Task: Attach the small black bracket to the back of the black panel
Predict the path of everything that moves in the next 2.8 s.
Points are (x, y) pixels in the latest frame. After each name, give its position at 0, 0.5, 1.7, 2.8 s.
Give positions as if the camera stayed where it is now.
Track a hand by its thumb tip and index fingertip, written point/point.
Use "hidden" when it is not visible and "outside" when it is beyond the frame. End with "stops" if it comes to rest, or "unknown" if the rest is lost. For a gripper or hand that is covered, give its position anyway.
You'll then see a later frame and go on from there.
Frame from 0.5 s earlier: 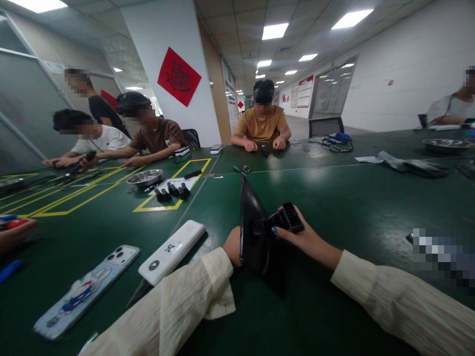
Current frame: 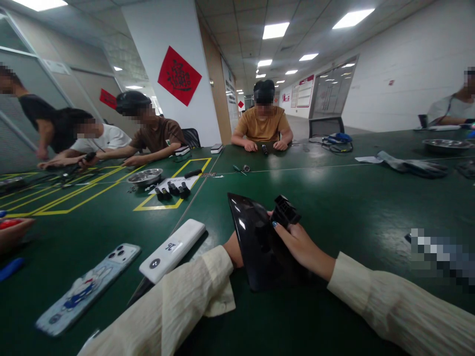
glossy black panel: (261, 247) (261, 245) (267, 250) (271, 239)
small black bracket: (285, 213) (283, 213) (270, 222) (271, 212)
right hand: (274, 224)/(266, 215) (274, 225)/(269, 220) (243, 315)/(236, 263) (234, 268)/(233, 242)

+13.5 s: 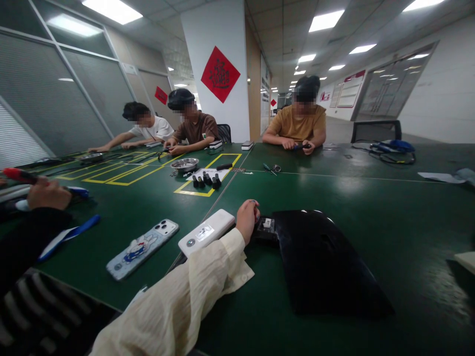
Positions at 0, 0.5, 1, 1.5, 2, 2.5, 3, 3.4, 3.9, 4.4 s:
small black bracket: (266, 228) (266, 228) (266, 228) (266, 228) (266, 228) (278, 237) (331, 222) (327, 223) (329, 227) (329, 227)
left hand: (255, 204)/(257, 206) (255, 204)/(257, 206) (256, 204)/(258, 206) (257, 204)/(259, 206) (252, 201)/(255, 204) (251, 200)/(253, 204) (254, 201)/(256, 204) (257, 200)/(258, 204) (262, 199)/(261, 202) (268, 199)/(266, 201)

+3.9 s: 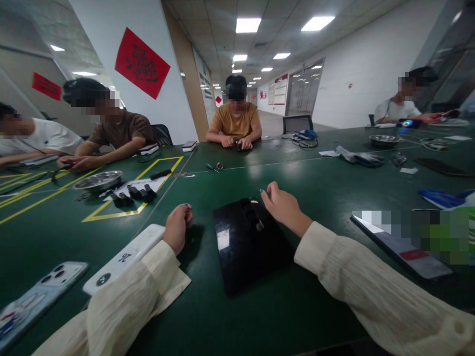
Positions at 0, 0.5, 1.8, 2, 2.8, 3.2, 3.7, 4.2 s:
dark smartphone with lit screen: (398, 244) (398, 244) (382, 239) (380, 239) (361, 236) (356, 230) (353, 229) (353, 229)
right hand: (262, 192)/(267, 193) (260, 201)/(266, 207) unknown

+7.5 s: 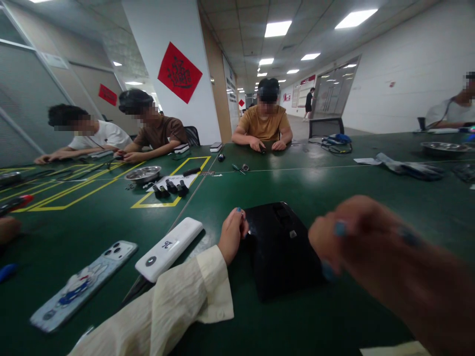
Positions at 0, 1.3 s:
glossy black panel: (282, 251) (283, 226)
small black bracket: (286, 221) (298, 210)
left hand: (240, 210)/(244, 220) (242, 203)/(242, 207)
right hand: (362, 244)/(328, 245) (299, 210)/(295, 199)

